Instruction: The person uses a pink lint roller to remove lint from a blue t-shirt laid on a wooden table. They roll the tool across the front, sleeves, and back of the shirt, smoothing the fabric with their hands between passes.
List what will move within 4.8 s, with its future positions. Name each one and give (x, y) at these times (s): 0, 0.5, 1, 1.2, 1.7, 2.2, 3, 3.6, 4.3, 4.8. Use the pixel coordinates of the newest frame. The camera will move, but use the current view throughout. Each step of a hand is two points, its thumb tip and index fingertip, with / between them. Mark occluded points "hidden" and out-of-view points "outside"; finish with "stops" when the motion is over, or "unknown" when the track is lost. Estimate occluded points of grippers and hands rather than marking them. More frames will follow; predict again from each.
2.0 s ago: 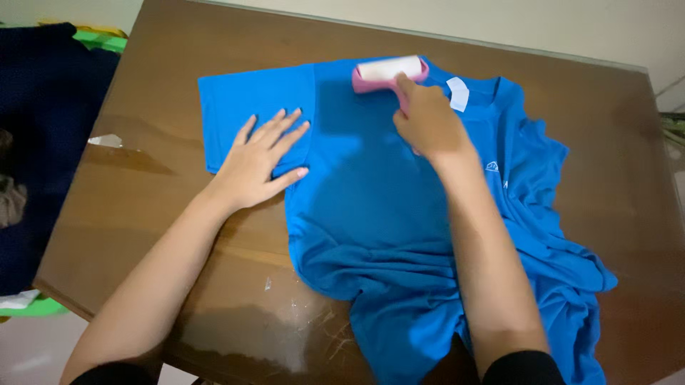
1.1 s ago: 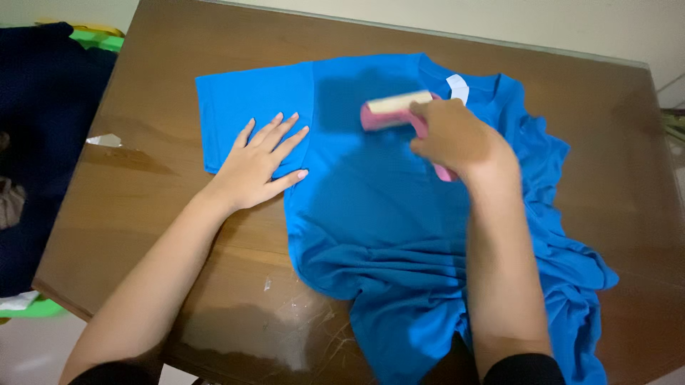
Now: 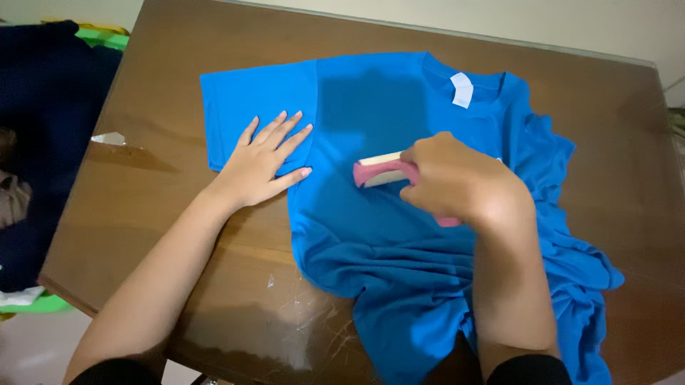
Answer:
pink lint roller: (394, 168) (366, 85) (385, 147) (361, 105) (370, 140) (342, 91) (353, 115) (362, 123) (358, 85) (383, 105)
left hand: (307, 174)/(310, 127) (306, 168)/(303, 120) (282, 143)/(281, 108) (279, 138)/(282, 109) (300, 177)/(306, 128) (291, 149)/(292, 121) (282, 147)/(274, 110) stops
right hand: (412, 190)/(411, 177) (369, 132)/(378, 82) (402, 180)/(400, 163) (369, 144)/(367, 106) (390, 174)/(382, 154) (352, 135)/(349, 88) (369, 137)/(368, 116) (378, 143)/(379, 127) (378, 114)/(372, 83) (394, 123)/(399, 107)

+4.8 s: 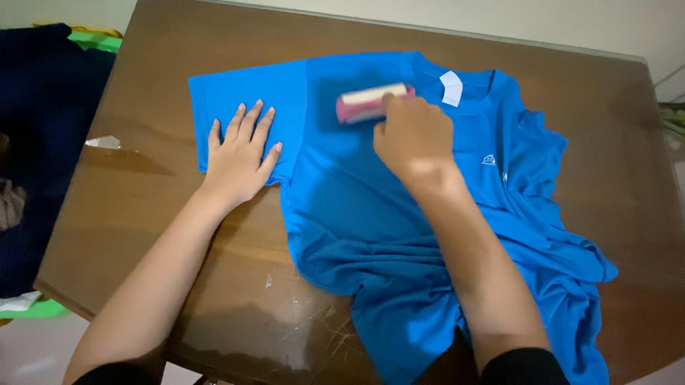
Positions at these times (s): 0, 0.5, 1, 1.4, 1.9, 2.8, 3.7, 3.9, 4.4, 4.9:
pink lint roller: (378, 105) (387, 100) (389, 74) (400, 91) (435, 116) (391, 129) (400, 135) (327, 156) (437, 140) (319, 157)
left hand: (279, 148)/(270, 111) (279, 148)/(270, 110) (279, 148)/(270, 111) (300, 162)/(289, 116) (296, 206)/(299, 133) (289, 214)/(278, 122) (293, 188)/(279, 119) (276, 151)/(273, 111) stops
right hand: (389, 123)/(394, 107) (396, 123)/(400, 104) (392, 115)/(399, 76) (423, 126)/(419, 82) (493, 119)/(445, 109) (443, 121)/(396, 121) (452, 125)/(406, 129) (378, 153)/(328, 150) (459, 126)/(441, 128) (372, 161)/(323, 153)

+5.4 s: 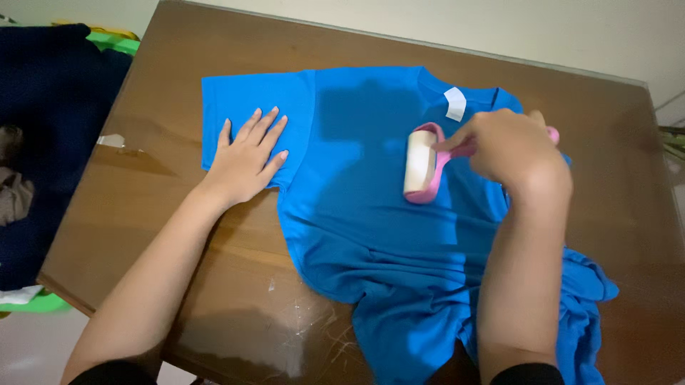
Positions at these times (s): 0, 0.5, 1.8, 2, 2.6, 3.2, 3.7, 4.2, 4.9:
pink lint roller: (437, 159) (408, 96) (435, 165) (414, 151) (417, 143) (344, 149) (370, 149) (394, 152) (354, 111)
left hand: (285, 156)/(284, 119) (269, 143)/(261, 109) (289, 161)/(284, 118) (288, 160)/(281, 116) (287, 160)/(280, 117) (292, 209)/(278, 119) (287, 213)/(279, 123) (286, 213)/(280, 123) (261, 137)/(250, 107)
right hand: (481, 160)/(444, 147) (411, 124)/(415, 109) (473, 178)/(447, 151) (456, 159)/(426, 140) (462, 145)/(432, 129) (401, 149)/(356, 143) (422, 149)/(378, 145) (445, 145)/(401, 142) (365, 152)/(354, 110)

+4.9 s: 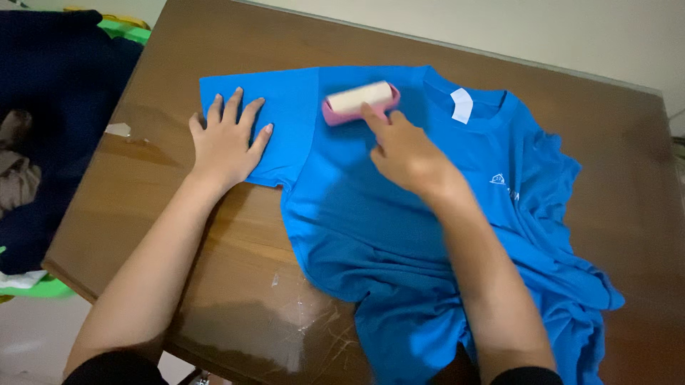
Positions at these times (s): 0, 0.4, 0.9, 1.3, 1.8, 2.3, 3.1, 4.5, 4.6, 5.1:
pink lint roller: (364, 108) (391, 160) (360, 89) (385, 151) (366, 94) (399, 138) (424, 153) (324, 156) (339, 158) (408, 161)
left hand: (269, 131)/(259, 100) (292, 148)/(287, 104) (293, 151)/(291, 110) (295, 152)/(292, 111) (294, 153)/(291, 112) (294, 152)/(291, 112) (313, 180)/(309, 122) (292, 220)/(296, 119) stops
right hand: (374, 149)/(365, 106) (413, 161)/(409, 154) (362, 129)/(366, 94) (401, 172)/(399, 161) (377, 129)/(376, 94) (414, 150)/(415, 142) (447, 173)/(432, 149) (373, 167)/(336, 152) (386, 167)/(353, 150) (457, 159)/(419, 153)

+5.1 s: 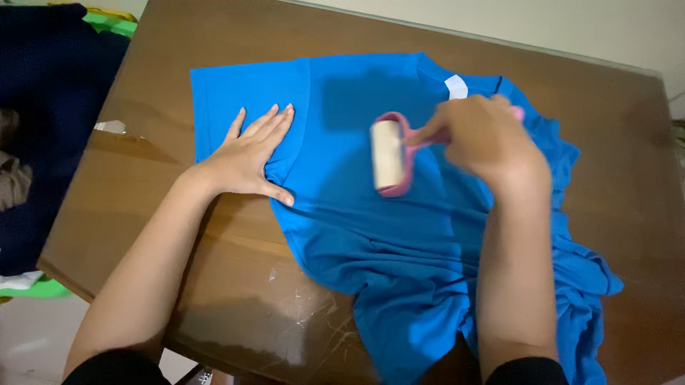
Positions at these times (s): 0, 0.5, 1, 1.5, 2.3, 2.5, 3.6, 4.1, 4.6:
pink lint roller: (404, 151) (369, 160) (310, 160) (385, 167) (361, 165) (351, 166) (440, 165) (407, 126) (400, 157)
left hand: (290, 213)/(290, 111) (287, 215)/(290, 112) (277, 222)/(293, 117) (281, 218)/(293, 117) (312, 162)/(315, 122) (308, 166)/(317, 125) stops
right hand: (452, 147)/(414, 142) (420, 159)/(377, 156) (357, 167)/(316, 160) (424, 163)/(389, 162) (408, 165)/(369, 161) (402, 167)/(360, 159) (489, 164)/(446, 152) (409, 149)/(412, 130) (404, 187)/(403, 155)

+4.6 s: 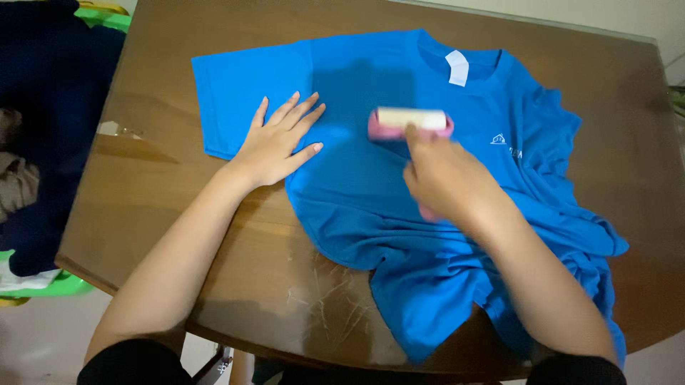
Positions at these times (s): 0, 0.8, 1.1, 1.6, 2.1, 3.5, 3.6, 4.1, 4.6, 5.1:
pink lint roller: (412, 132) (409, 110) (440, 195) (559, 129) (579, 107) (594, 116) stops
blue t-shirt: (426, 178) (426, 178) (426, 178) (429, 177) (378, 164) (346, 160) (362, 166) (366, 179) (379, 170) (394, 191)
left hand: (321, 150)/(322, 109) (321, 151)/(323, 110) (322, 151)/(324, 110) (343, 190)/(355, 172) (247, 100)/(257, 89) (290, 128)/(258, 127) (310, 149)/(289, 156) (310, 129)/(309, 98) (215, 86)/(212, 78) (252, 130)/(250, 139)
right hand: (417, 162)/(413, 131) (408, 151)/(407, 106) (455, 245)/(431, 184) (568, 175)/(576, 139) (585, 141)/(592, 112) (494, 186)/(501, 177) (513, 169)/(522, 160) (466, 197)/(487, 146) (625, 177)/(612, 150) (559, 184)/(563, 180)

